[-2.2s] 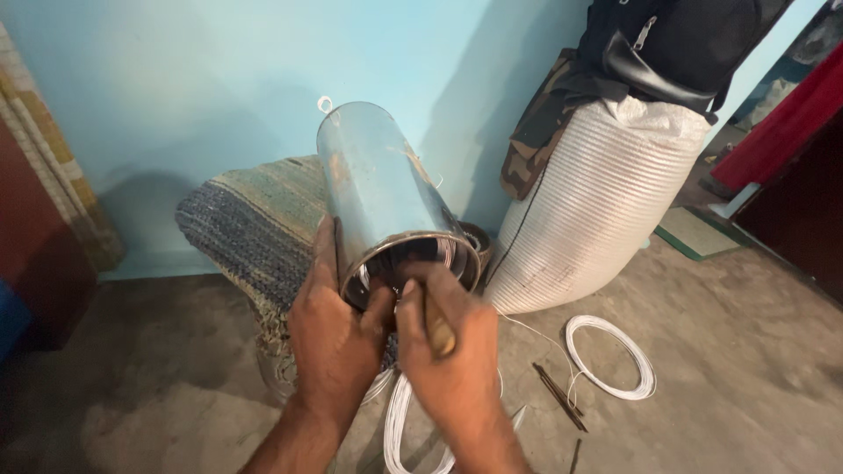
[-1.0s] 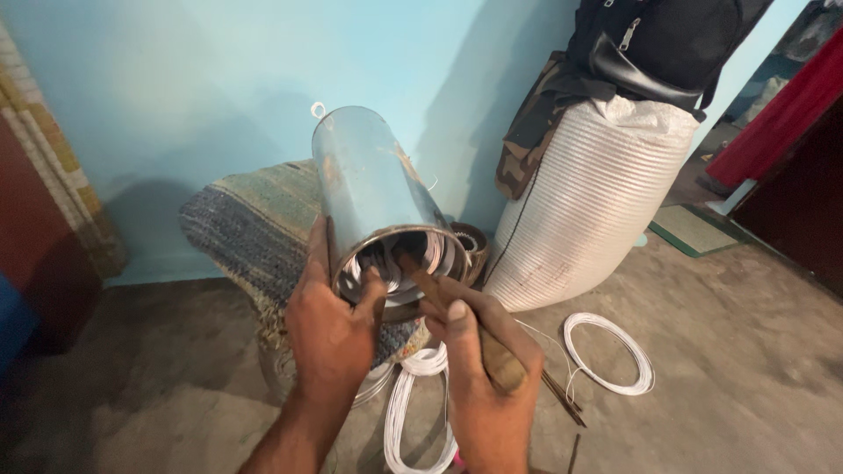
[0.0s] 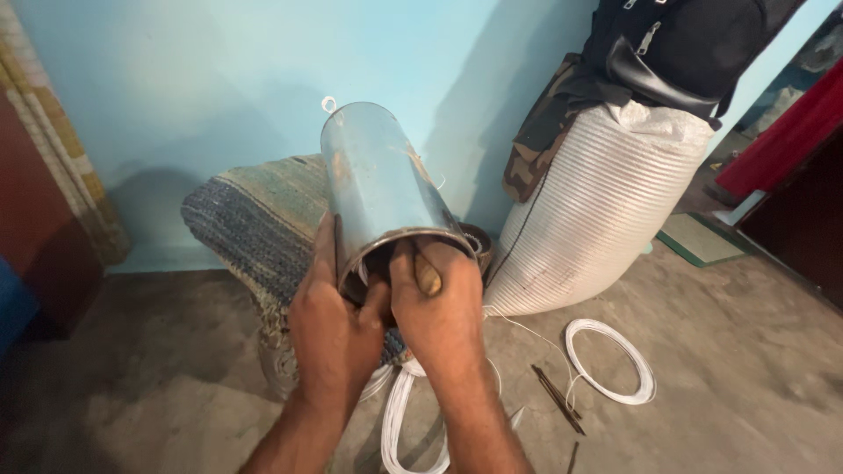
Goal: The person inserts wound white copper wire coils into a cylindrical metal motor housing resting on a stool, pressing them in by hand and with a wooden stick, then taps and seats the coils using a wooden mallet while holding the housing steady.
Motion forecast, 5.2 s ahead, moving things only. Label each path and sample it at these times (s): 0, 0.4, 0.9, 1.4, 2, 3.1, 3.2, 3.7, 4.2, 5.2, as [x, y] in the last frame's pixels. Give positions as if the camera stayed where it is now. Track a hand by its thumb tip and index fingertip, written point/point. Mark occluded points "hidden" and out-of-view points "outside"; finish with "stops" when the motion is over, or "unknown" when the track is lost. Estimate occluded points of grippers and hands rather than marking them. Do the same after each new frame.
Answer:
cylindrical metal motor housing: [389, 198] [388, 201] [385, 198] [385, 198] [388, 200] [353, 200] [351, 200] [352, 199] [351, 205] [346, 199]
thick wooden stick: [424, 271] [434, 340] [438, 333] [403, 262] [420, 338] [425, 319] [426, 319] [416, 277] [420, 338] [363, 277]
left hand: [382, 282]/[320, 214] [380, 273]/[319, 214] [383, 272]/[321, 216] [378, 289]/[317, 220] [381, 270]/[317, 217] [321, 289]/[343, 221] [320, 290]/[338, 223] [319, 300]/[341, 221] [314, 292]/[339, 220] [336, 293]/[345, 227]
right hand: [401, 237]/[405, 249] [421, 312]/[416, 285] [424, 300]/[416, 282] [389, 248]/[393, 243] [405, 317]/[403, 280] [436, 312]/[407, 287] [411, 288]/[385, 274] [386, 241]/[362, 262] [413, 308]/[387, 282] [338, 253]/[345, 263]

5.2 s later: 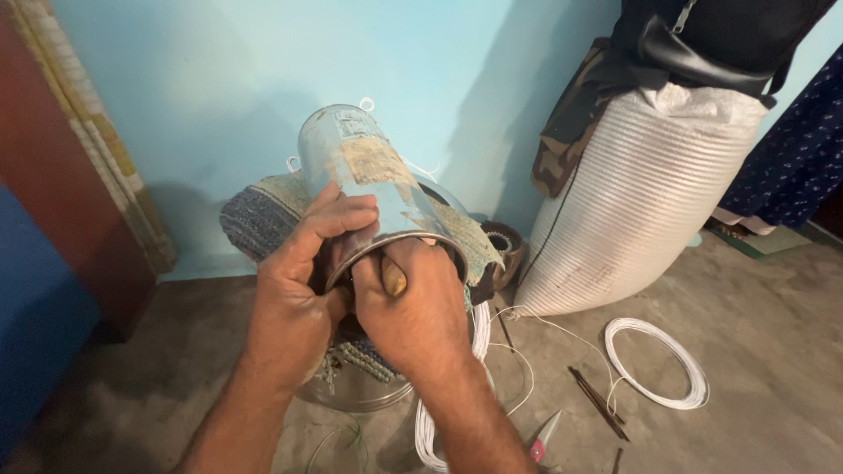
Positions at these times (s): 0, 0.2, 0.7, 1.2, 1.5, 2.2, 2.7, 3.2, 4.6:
thick wooden stick: [391, 276] [408, 299] [414, 361] [438, 318] [432, 314] [421, 358] [459, 316] [435, 287] [436, 330]
left hand: [365, 293]/[371, 227] [358, 291]/[374, 226] [344, 293]/[370, 221] [351, 292]/[369, 222] [348, 292]/[368, 223] [342, 286]/[365, 213] [350, 291]/[367, 218] [342, 295]/[367, 221] [348, 290]/[366, 218]
right hand: [365, 254]/[373, 264] [386, 278]/[387, 283] [376, 340]/[382, 305] [419, 279]/[407, 261] [411, 276]/[395, 266] [403, 320]/[383, 301] [438, 276]/[410, 264] [420, 244]/[386, 260] [424, 324]/[405, 293]

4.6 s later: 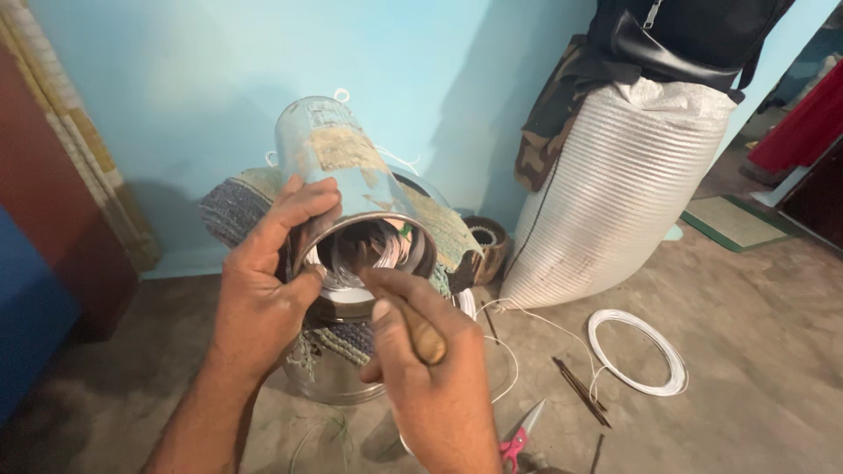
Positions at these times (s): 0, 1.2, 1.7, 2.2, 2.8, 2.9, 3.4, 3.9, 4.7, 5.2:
thick wooden stick: [402, 313] [403, 296] [418, 322] [424, 292] [415, 297] [425, 295] [409, 305] [380, 253] [397, 326] [422, 429]
left hand: [318, 277]/[334, 205] [317, 283]/[334, 205] [317, 276]/[331, 204] [329, 280]/[333, 207] [329, 279]/[335, 205] [330, 277]/[338, 206] [327, 279]/[336, 205] [307, 286]/[334, 204] [317, 276]/[333, 197] [319, 267]/[371, 191]
right hand: [389, 307]/[372, 279] [376, 264]/[359, 253] [416, 296]/[393, 270] [415, 270]/[401, 259] [398, 257]/[376, 253] [417, 258]/[393, 251] [396, 268]/[376, 258] [354, 222]/[350, 231] [377, 318]/[367, 284] [473, 376]/[458, 392]

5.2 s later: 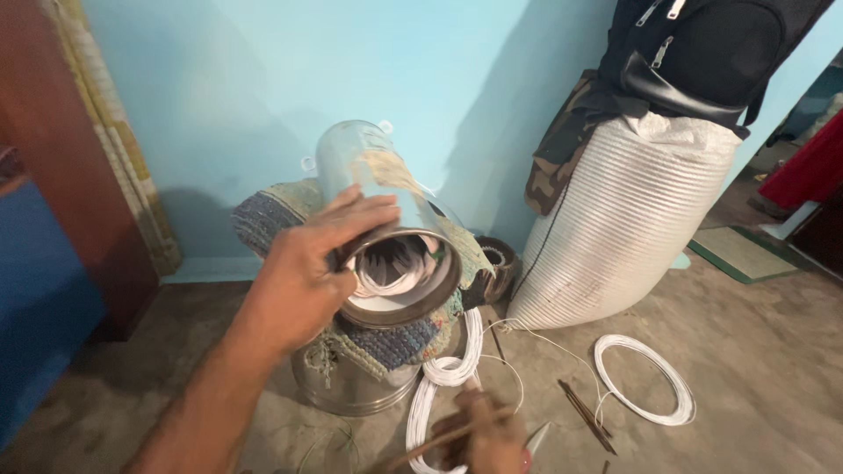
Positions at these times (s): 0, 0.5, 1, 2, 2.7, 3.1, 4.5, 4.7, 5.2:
cylindrical metal motor housing: [381, 211] [402, 214] [382, 217] [393, 212] [391, 211] [386, 207] [371, 223] [373, 222] [401, 233]
thick wooden stick: [428, 445] [381, 444] stops
left hand: [344, 280]/[395, 213] [410, 213]/[429, 212] [419, 199]/[410, 198] [461, 212]/[445, 209] [452, 209]/[446, 209] [418, 203]/[425, 204] [389, 230]/[354, 173] [403, 261]/[371, 162] [379, 193]/[345, 187]
right hand: [480, 395]/[465, 410] [441, 368]/[437, 367] [361, 310]/[374, 301] [426, 310]/[420, 300] [406, 303]/[410, 275] [386, 297]/[393, 290] [465, 164]/[465, 195] [467, 150]/[466, 178] [519, 240]/[514, 257]

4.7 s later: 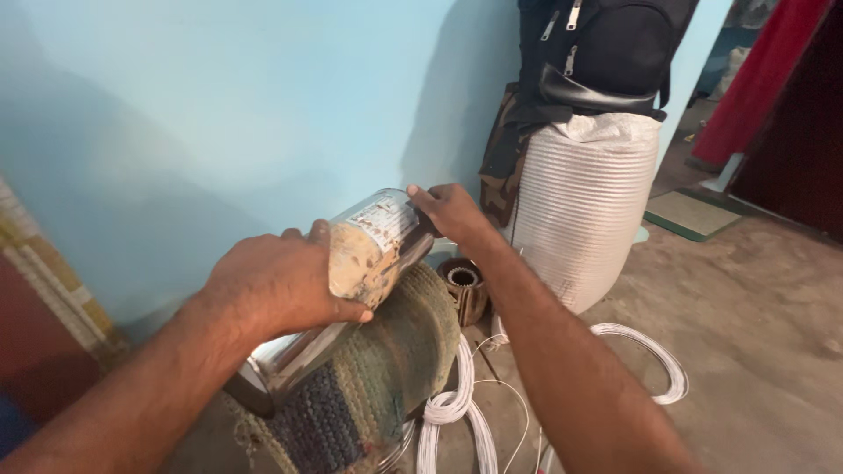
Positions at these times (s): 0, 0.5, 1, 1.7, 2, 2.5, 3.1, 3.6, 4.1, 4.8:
cylindrical metal motor housing: [329, 283] [357, 291] [360, 294] [351, 300] [359, 296] [367, 292] [361, 295] [348, 284] [344, 296] [354, 303]
left hand: [363, 325]/[311, 227] [326, 257]/[291, 256] [349, 209]/[326, 203] [371, 227]/[355, 226] [376, 225]/[361, 225] [378, 224]/[362, 224] [377, 225]/[366, 221] [446, 339]/[434, 310] [442, 332]/[434, 309] [431, 316]/[423, 299]
right hand: [409, 187]/[415, 213] [476, 272]/[476, 287] [351, 430]/[374, 357] [417, 358]/[422, 360] [420, 360]/[423, 359] [407, 349]/[401, 340] [377, 367]/[371, 358] [379, 351]/[370, 317] [412, 383]/[402, 376] [390, 375]/[393, 407]

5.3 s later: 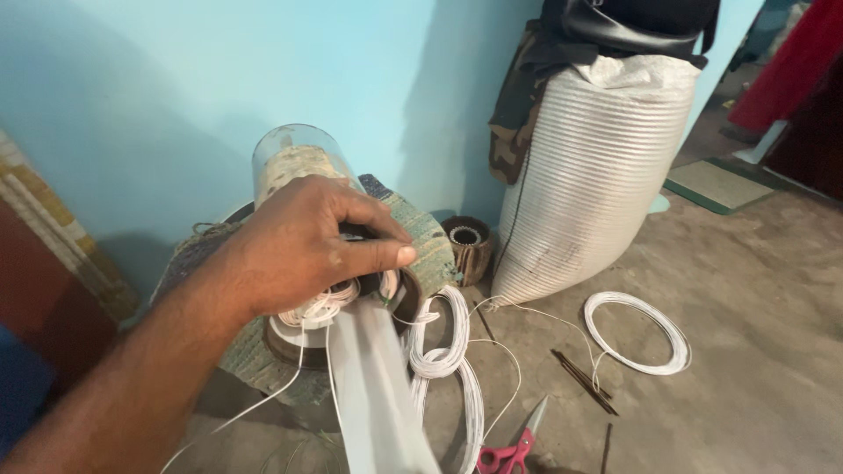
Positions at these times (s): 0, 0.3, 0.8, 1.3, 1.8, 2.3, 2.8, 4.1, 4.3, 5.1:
cylindrical metal motor housing: [327, 237] [323, 239] [322, 236] [317, 235] [318, 242] [319, 239] [314, 240] [314, 243] [310, 243] [305, 240]
translucent plastic insulation sheet: [375, 395] [448, 458] hidden hidden hidden hidden hidden [452, 420] stops
thin wooden wedge strip: hidden hidden hidden hidden hidden hidden hidden [523, 379] [528, 350] [478, 382]
left hand: [414, 259]/[405, 247] [410, 252]/[406, 246] [419, 242]/[394, 258] [414, 247]/[395, 254] [409, 242]/[402, 247] [421, 247]/[400, 257] [389, 241]/[387, 236] [374, 233]/[381, 240] [380, 229]/[385, 229] [366, 265]/[364, 223]
right hand: [402, 423]/[419, 421] [430, 450]/[452, 405] [342, 392]/[356, 318] [351, 370]/[350, 330] [324, 378]/[349, 308] [323, 371]/[343, 344] [317, 384]/[343, 304] [522, 352]/[520, 351] [535, 342]/[526, 340] [498, 378]/[487, 357]

